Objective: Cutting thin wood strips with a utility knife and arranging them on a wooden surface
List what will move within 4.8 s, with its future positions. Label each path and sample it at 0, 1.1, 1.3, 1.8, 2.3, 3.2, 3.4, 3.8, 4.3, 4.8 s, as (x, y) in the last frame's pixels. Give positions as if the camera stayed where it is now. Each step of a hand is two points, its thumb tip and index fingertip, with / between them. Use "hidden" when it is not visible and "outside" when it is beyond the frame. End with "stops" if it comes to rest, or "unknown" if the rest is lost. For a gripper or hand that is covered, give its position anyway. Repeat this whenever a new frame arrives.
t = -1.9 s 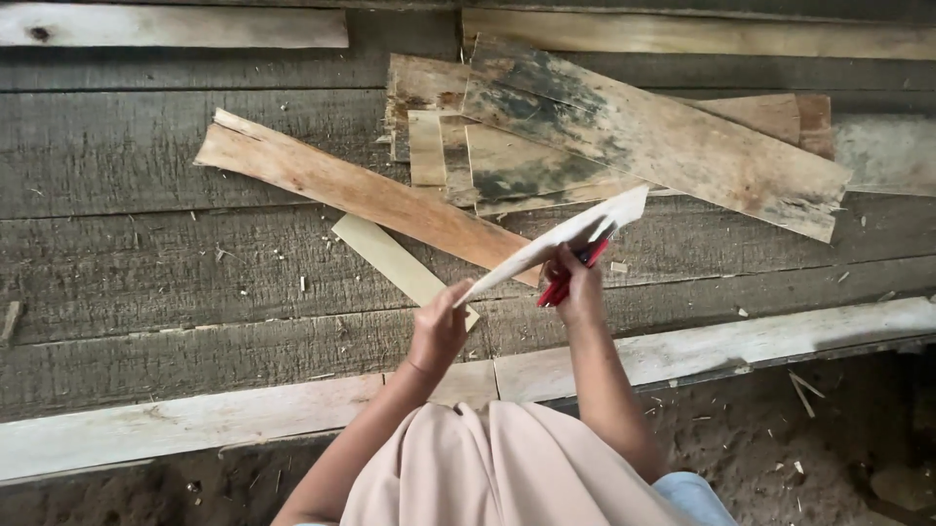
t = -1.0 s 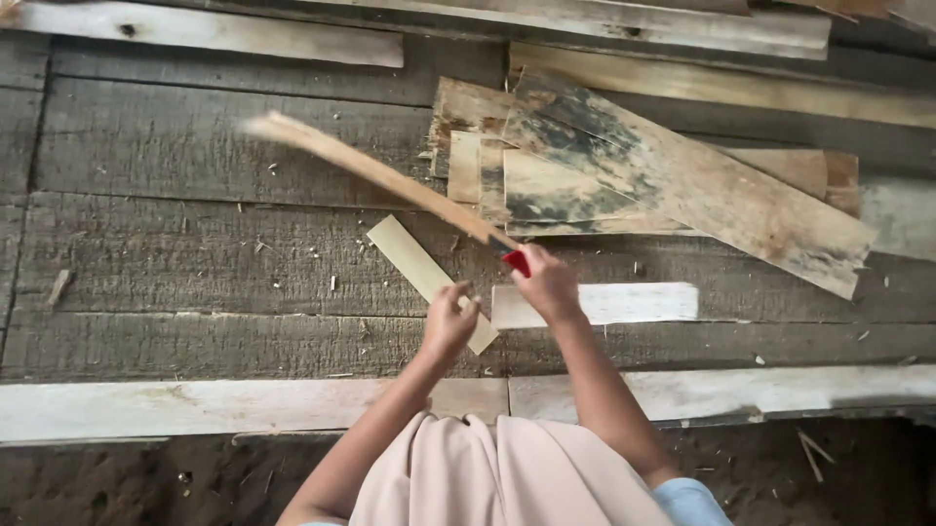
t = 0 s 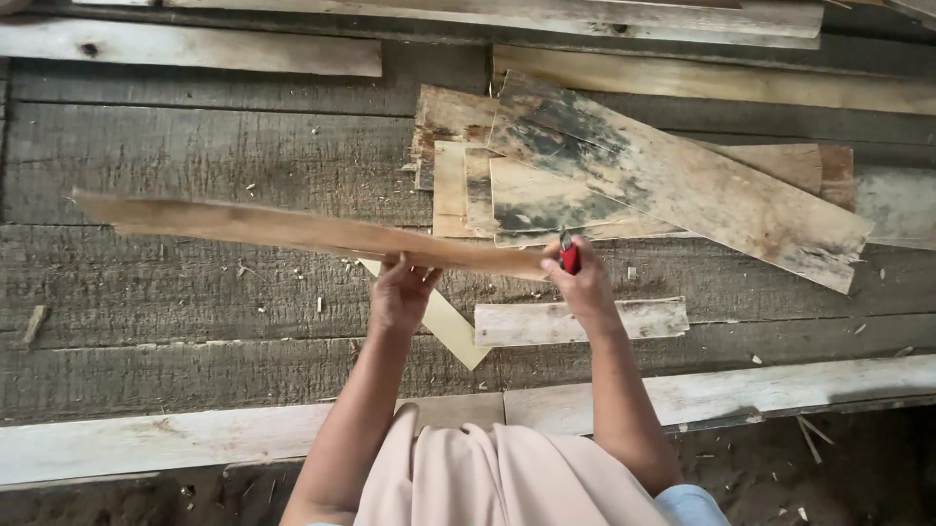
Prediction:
red utility knife: (569, 257) (512, 261) (460, 266) (516, 295) (511, 305) (492, 343) (499, 334) (533, 297) (459, 337) (487, 319)
short pale speckled wood strip: (581, 321) (570, 303) (519, 314) (468, 327) (464, 323) (423, 325) (446, 311) (466, 317) (380, 254) (399, 259)
orange-brown wood strip: (314, 234) (314, 231) (318, 247) (284, 285) (331, 267) (308, 268) (322, 262) (342, 241) (212, 251) (227, 243)
small cream-yellow wood strip: (442, 317) (442, 317) (442, 317) (442, 317) (442, 317) (442, 317) (442, 317) (442, 317) (436, 349) (456, 359)
left hand: (403, 252)/(396, 241) (457, 293)/(455, 272) (492, 317)/(487, 289) (437, 315)/(440, 295) (425, 301)/(440, 293) (445, 306)/(450, 294) (448, 304)/(452, 299) (447, 299)/(447, 308) (353, 258)/(365, 265) (378, 268)/(383, 267)
right hand: (533, 262)/(555, 244) (529, 269)/(516, 247) (463, 280)/(454, 248) (520, 317)/(508, 281) (513, 325)/(514, 302) (495, 371)/(494, 311) (516, 357)/(502, 297) (530, 315)/(530, 285) (443, 355)/(465, 317) (501, 338)/(489, 321)

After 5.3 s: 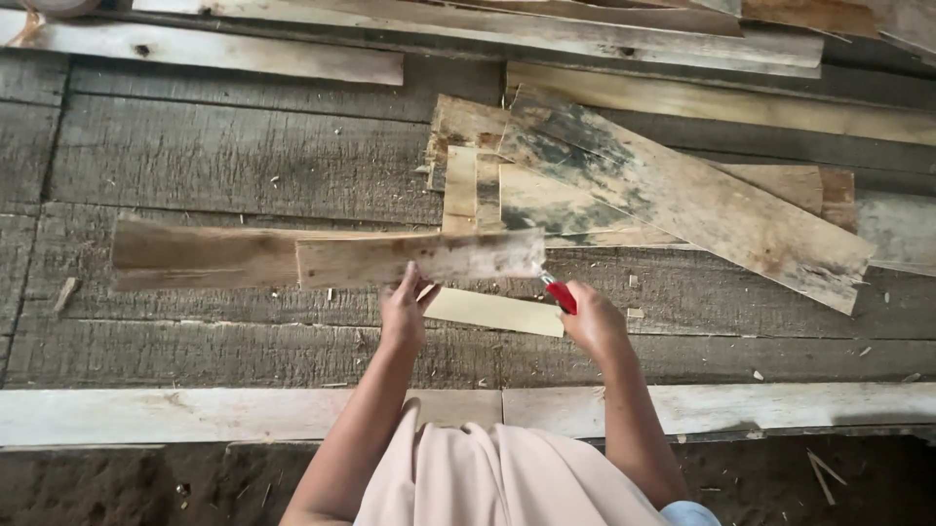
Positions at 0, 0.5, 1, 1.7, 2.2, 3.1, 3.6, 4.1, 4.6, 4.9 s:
red utility knife: (560, 295) (509, 299) (506, 302) (509, 298) (515, 278) (534, 121) (536, 106) (544, 66) (547, 53) (547, 54)
short pale speckled wood strip: (421, 259) (457, 289) (457, 292) (456, 285) (463, 278) (459, 260) stops
orange-brown wood strip: (285, 256) (342, 251) (350, 241) (358, 230) (341, 240) (358, 216) stops
long whitish wood strip with knot hole: (480, 28) (480, 28) (480, 28) (480, 28) (480, 28) (480, 28) (523, 43) (501, 13) (486, 58) (477, 85)
left hand: (413, 263)/(416, 268) (450, 285)/(449, 298) (457, 293)/(450, 290) (458, 292)/(449, 294) (449, 288)/(446, 287) (477, 121)/(478, 112) (466, 84)/(456, 83) (467, 55)/(466, 65) (444, 93)/(449, 104) (416, 118)/(421, 120)
right hand: (565, 318)/(564, 302) (509, 314)/(508, 271) (509, 314)/(511, 292) (509, 317)/(508, 287) (524, 294)/(513, 267) (510, 117)/(518, 100) (524, 91)/(537, 88) (539, 38)/(550, 35) (533, 28)/(546, 20) (520, 37)/(531, 43)

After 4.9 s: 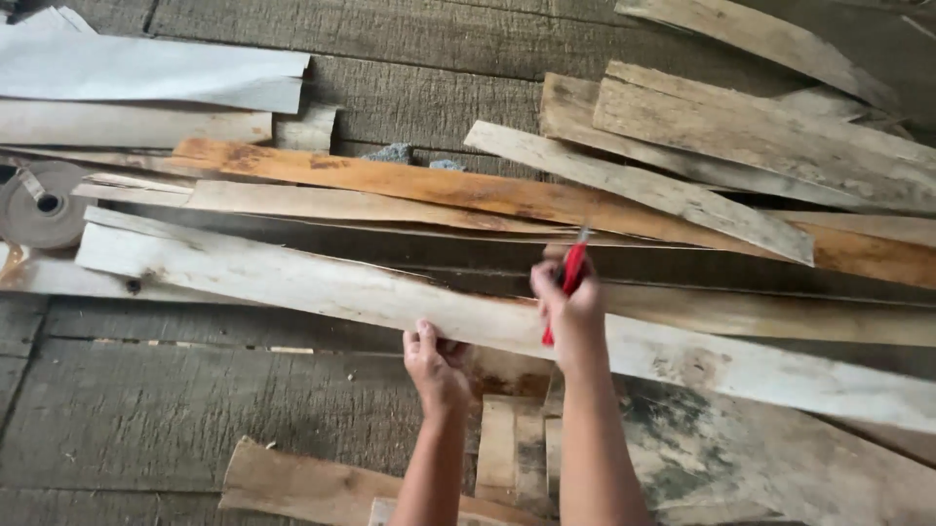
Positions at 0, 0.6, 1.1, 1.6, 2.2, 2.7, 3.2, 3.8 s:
red utility knife: (567, 281) (527, 483) outside outside (454, 400) (425, 337) (498, 288) (480, 371)
long whitish wood strip with knot hole: (490, 319) (294, 380) (249, 454) (205, 479) (168, 484) (181, 444) (223, 381) (271, 312)
stack of mold-stained wood sheets: (739, 460) (739, 460) (739, 460) (739, 460) (739, 460) (723, 367) (733, 377) (743, 403)
left hand: (420, 324)/(425, 321) (227, 408)/(239, 405) (305, 460)/(309, 470) (279, 480)/(284, 478) (187, 511)/(185, 516) (146, 470)/(152, 450) (203, 402)/(209, 396) (357, 362)/(347, 335)
right hand: (535, 266)/(548, 267) (488, 468)/(501, 438) outside outside (448, 417)/(450, 392) (421, 343)/(414, 329) (502, 305)/(493, 289) (482, 390)/(475, 359)

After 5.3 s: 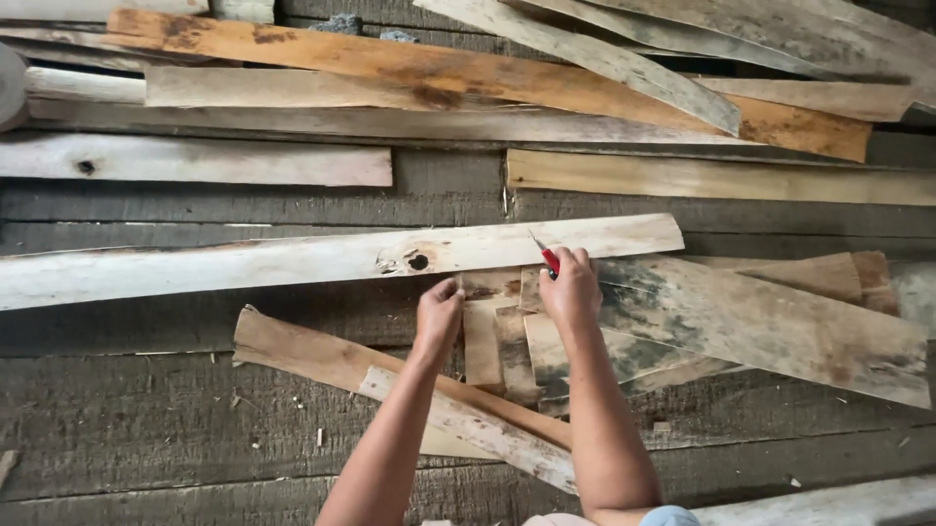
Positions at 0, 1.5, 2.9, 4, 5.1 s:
red utility knife: (550, 260) (500, 266) (505, 239) (631, 244) (574, 239)
long whitish wood strip with knot hole: (278, 260) (278, 260) (269, 236) (282, 237) (226, 225)
stack of mold-stained wood sheets: (690, 324) (706, 337) stops
left hand: (467, 294)/(465, 283) (408, 283)/(407, 268) (406, 245)/(381, 225) (449, 259)/(434, 221) (312, 247)/(289, 243)
right hand: (543, 273)/(551, 263) (482, 245)/(488, 238) (479, 241)/(503, 227) (624, 251)/(632, 255) (566, 249)/(578, 253)

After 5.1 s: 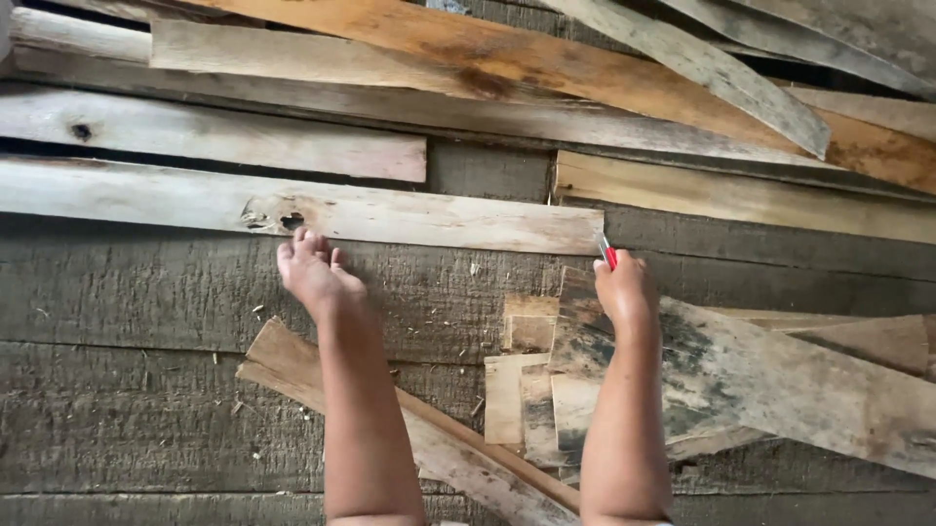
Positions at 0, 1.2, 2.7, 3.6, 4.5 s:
red utility knife: (608, 256) (548, 254) (599, 251) (573, 238) (575, 231)
long whitish wood strip with knot hole: (219, 202) (127, 202) (238, 212) (216, 212) (224, 212)
left hand: (316, 241)/(290, 232) (222, 222)/(219, 230) (462, 260)/(431, 200) stops
right hand: (600, 267)/(610, 270) (525, 266)/(551, 244) (576, 269)/(597, 262) (546, 245)/(568, 241) (555, 239)/(574, 220)

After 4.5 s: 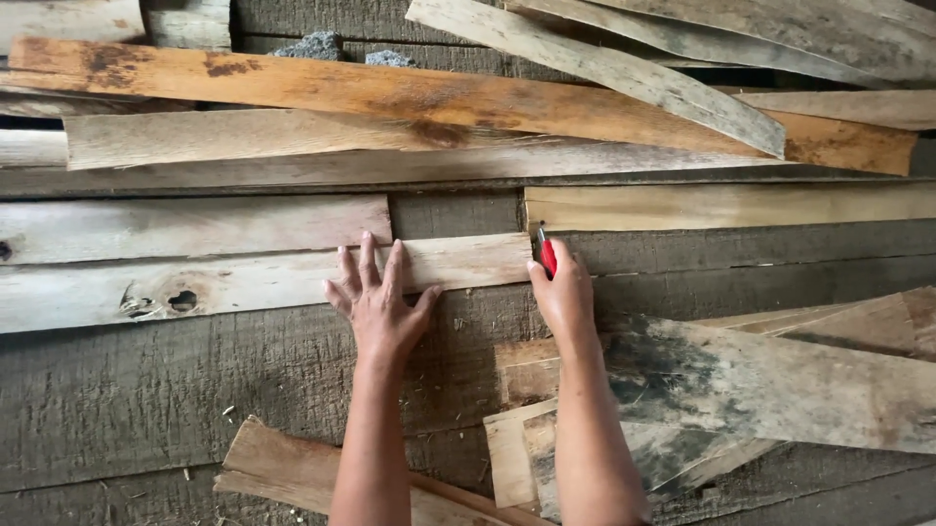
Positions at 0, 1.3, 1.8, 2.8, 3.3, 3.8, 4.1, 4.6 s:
red utility knife: (547, 256) (454, 287) (459, 346) (417, 271) (412, 274) (410, 290) (410, 305) (424, 312)
long whitish wood strip with knot hole: (175, 286) (137, 292) stops
left hand: (438, 296)/(398, 245) (407, 291)/(394, 241) (398, 289)/(386, 246) (401, 296)/(391, 246) (400, 297)/(392, 247) (404, 298)/(392, 246) (403, 294)/(389, 244) (395, 293)/(388, 246)
right hand: (528, 267)/(544, 244) (436, 284)/(457, 262) (439, 350)/(458, 315) (403, 290)/(427, 251) (398, 296)/(419, 257) (395, 316)/(418, 280) (405, 331)/(424, 292) (408, 329)/(434, 285)

